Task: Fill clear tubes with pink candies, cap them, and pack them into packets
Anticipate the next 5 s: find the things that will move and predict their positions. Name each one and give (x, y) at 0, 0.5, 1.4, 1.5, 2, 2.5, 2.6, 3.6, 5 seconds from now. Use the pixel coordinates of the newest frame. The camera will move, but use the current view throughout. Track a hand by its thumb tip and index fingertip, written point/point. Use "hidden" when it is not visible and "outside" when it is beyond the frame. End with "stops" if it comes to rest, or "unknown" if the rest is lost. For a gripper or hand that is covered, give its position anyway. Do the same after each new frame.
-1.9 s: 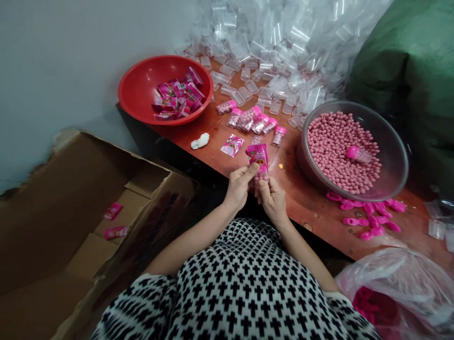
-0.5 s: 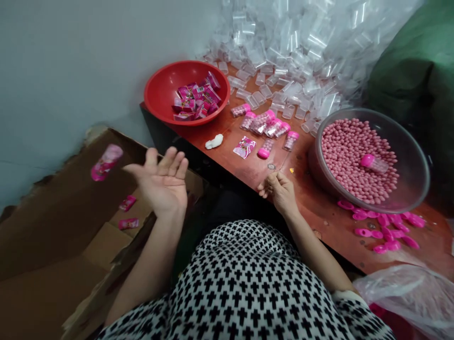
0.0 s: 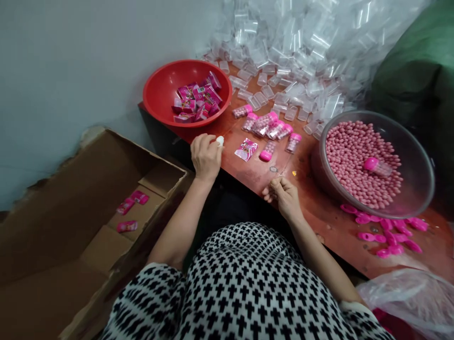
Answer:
pink-capped candy tube: (268, 151) (268, 151) (267, 153) (269, 155) (267, 176) (270, 175) (270, 175) (267, 171) (142, 189)
pink printed packet sleeve: (247, 149) (249, 148) (244, 171) (241, 168) (250, 160) (261, 155) (263, 156) (262, 157) (141, 191)
pink printed packet sleeve: hidden hidden (247, 149) (247, 149) (247, 149) (247, 149) (247, 149) (247, 149) (262, 153)
left hand: (223, 147)/(223, 144) (247, 154)/(251, 151) (250, 168)/(245, 173) (245, 162)/(242, 167) (251, 154)/(249, 159) (267, 156)/(261, 163) (272, 161)/(264, 163) (275, 166)/(269, 173) (263, 165)/(260, 155)
right hand: (271, 179)/(270, 188) (269, 166)/(268, 171) (273, 149)/(266, 145) (276, 154)/(270, 150) (268, 182)/(266, 188) (270, 179)/(267, 184) (270, 179)/(267, 182) (273, 182)/(273, 174) (263, 156)/(269, 151)

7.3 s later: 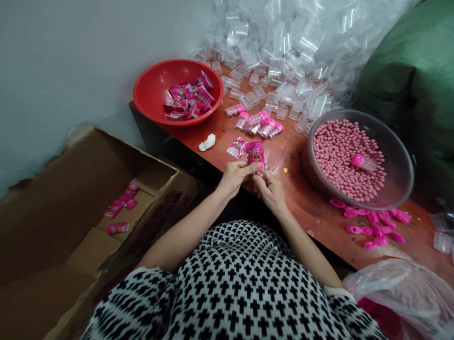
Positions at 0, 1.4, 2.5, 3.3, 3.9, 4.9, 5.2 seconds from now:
pink-capped candy tube: (259, 170) (258, 171) (147, 170) stops
pink printed packet sleeve: (255, 155) (256, 158) (147, 170) stops
pink printed packet sleeve: (238, 147) (238, 147) (238, 147) (249, 149) (237, 155) (233, 163) (227, 162)
left hand: (265, 165)/(258, 169) (265, 166)/(258, 176) (213, 144)/(211, 141) (244, 156)/(248, 153) (240, 158)/(238, 159) (240, 159)/(236, 165) (230, 161)/(228, 165)
right hand: (253, 175)/(256, 183) (259, 176)/(256, 182) (249, 173)/(253, 180) (251, 153)/(258, 150) (242, 129)/(245, 124) (245, 151)/(248, 150) (257, 146)/(259, 142)

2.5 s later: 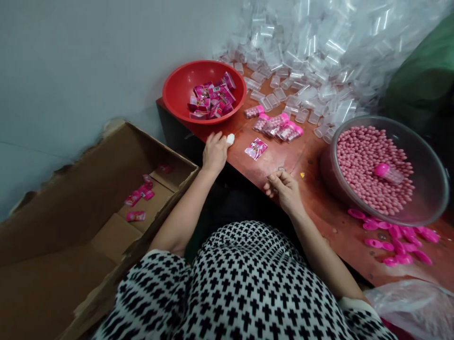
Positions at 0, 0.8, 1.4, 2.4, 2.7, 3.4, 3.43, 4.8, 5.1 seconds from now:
pink-capped candy tube: hidden hidden hidden hidden hidden (284, 163) (284, 165) (276, 167) (273, 165)
pink printed packet sleeve: (257, 148) (268, 150) (256, 156) (252, 163) (246, 161) (255, 156) (256, 156) (275, 156) (271, 157)
left hand: (231, 143)/(230, 140) (262, 156)/(265, 154) (258, 158)/(256, 159) (258, 160)/(254, 166) (249, 161)/(246, 165) (253, 151)/(253, 154) (253, 151)/(253, 154) (285, 163)/(276, 171) (279, 166)/(275, 172)
right hand: (269, 175)/(270, 181) (271, 155)/(276, 151) (262, 130)/(265, 125) (263, 152)/(266, 151) (276, 148)/(277, 144) (286, 165)/(285, 174) (286, 167)/(284, 176) (281, 169)/(280, 170) (274, 173)/(277, 172)

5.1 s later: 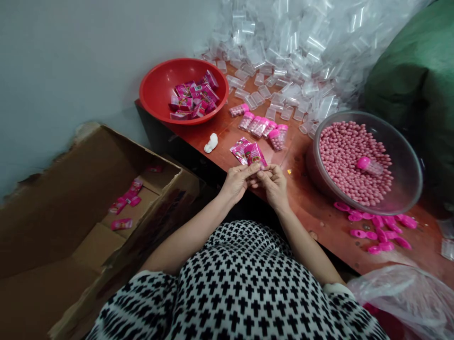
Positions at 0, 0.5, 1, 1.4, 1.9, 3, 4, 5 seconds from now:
pink-capped candy tube: (258, 164) (123, 154) (148, 176) stops
pink printed packet sleeve: (255, 156) (121, 155) (148, 176) stops
pink-capped candy tube: (275, 139) (275, 139) (275, 139) (275, 139) (277, 136) (263, 168) (261, 165) (132, 194)
pink printed packet sleeve: (240, 149) (240, 149) (244, 149) (251, 154) (244, 158) (258, 146) (258, 156) (132, 194)
left hand: (263, 165)/(260, 171) (157, 141)/(177, 139) (244, 158)/(246, 154) (251, 155)/(251, 156) (247, 153)/(243, 159) (268, 154)/(261, 160) (269, 167)/(262, 175) (241, 152)/(244, 148)
right hand: (259, 172)/(263, 170) (258, 168)/(260, 174) (259, 161)/(261, 166) (253, 153)/(259, 150) (280, 144)/(282, 143) (257, 170)/(260, 179) (265, 170)/(265, 172) (259, 157)/(261, 162)

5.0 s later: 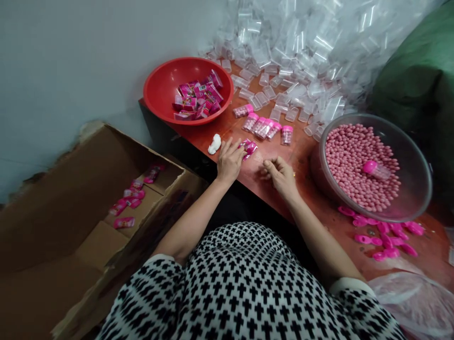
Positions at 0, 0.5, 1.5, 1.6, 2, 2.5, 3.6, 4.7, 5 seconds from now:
pink-capped candy tube: (287, 135) (287, 135) (264, 172) (264, 172) (265, 170) (267, 170) (266, 169) (151, 188) (151, 188)
pink printed packet sleeve: (248, 148) (255, 163) (253, 154) (254, 152) (258, 149) (265, 146) (264, 156) (151, 188) (151, 188)
left hand: (244, 153)/(247, 149) (260, 161)/(254, 167) (251, 146)/(248, 151) (253, 147)/(251, 152) (268, 148)/(260, 153) (276, 160)/(268, 163) (277, 168)/(269, 177) (247, 155)/(249, 149) (247, 154)/(250, 151)
right hand: (263, 160)/(265, 163) (256, 158)/(259, 153) (262, 174)/(260, 183) (263, 173)/(261, 182) (264, 173)/(262, 180) (269, 170)/(264, 178) (271, 170)/(267, 179) (266, 171)/(266, 177) (261, 159)/(265, 160)

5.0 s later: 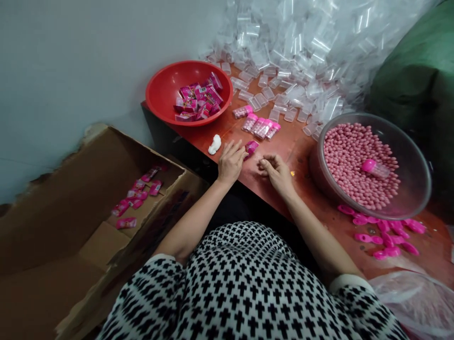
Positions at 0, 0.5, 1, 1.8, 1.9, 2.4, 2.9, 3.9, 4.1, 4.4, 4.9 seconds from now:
pink-capped candy tube: hidden hidden hidden (260, 129) (261, 127) (264, 148) (256, 164) (261, 161) (263, 162) (257, 158) (99, 163)
pink printed packet sleeve: (250, 148) (247, 158) (244, 157) (231, 157) (230, 155) (232, 148) (244, 146) (255, 144) (261, 149) (253, 148) (97, 163)
left hand: (247, 154)/(250, 151) (248, 154)/(244, 162) (248, 155)/(242, 162) (231, 152)/(228, 158) (229, 150)/(226, 158) (227, 144)/(230, 146) (242, 138)/(246, 151) (267, 152)/(259, 160) (273, 159)/(266, 167) (264, 156)/(260, 163) (154, 149)/(177, 140)
right hand: (260, 159)/(264, 160) (252, 153)/(260, 144) (246, 151)/(251, 145) (257, 126)/(273, 123) (256, 128)/(272, 122) (264, 151)/(263, 155) (253, 170)/(255, 170) (257, 168)/(261, 171) (261, 165)/(262, 171) (262, 170)/(264, 164) (274, 159)/(275, 162)

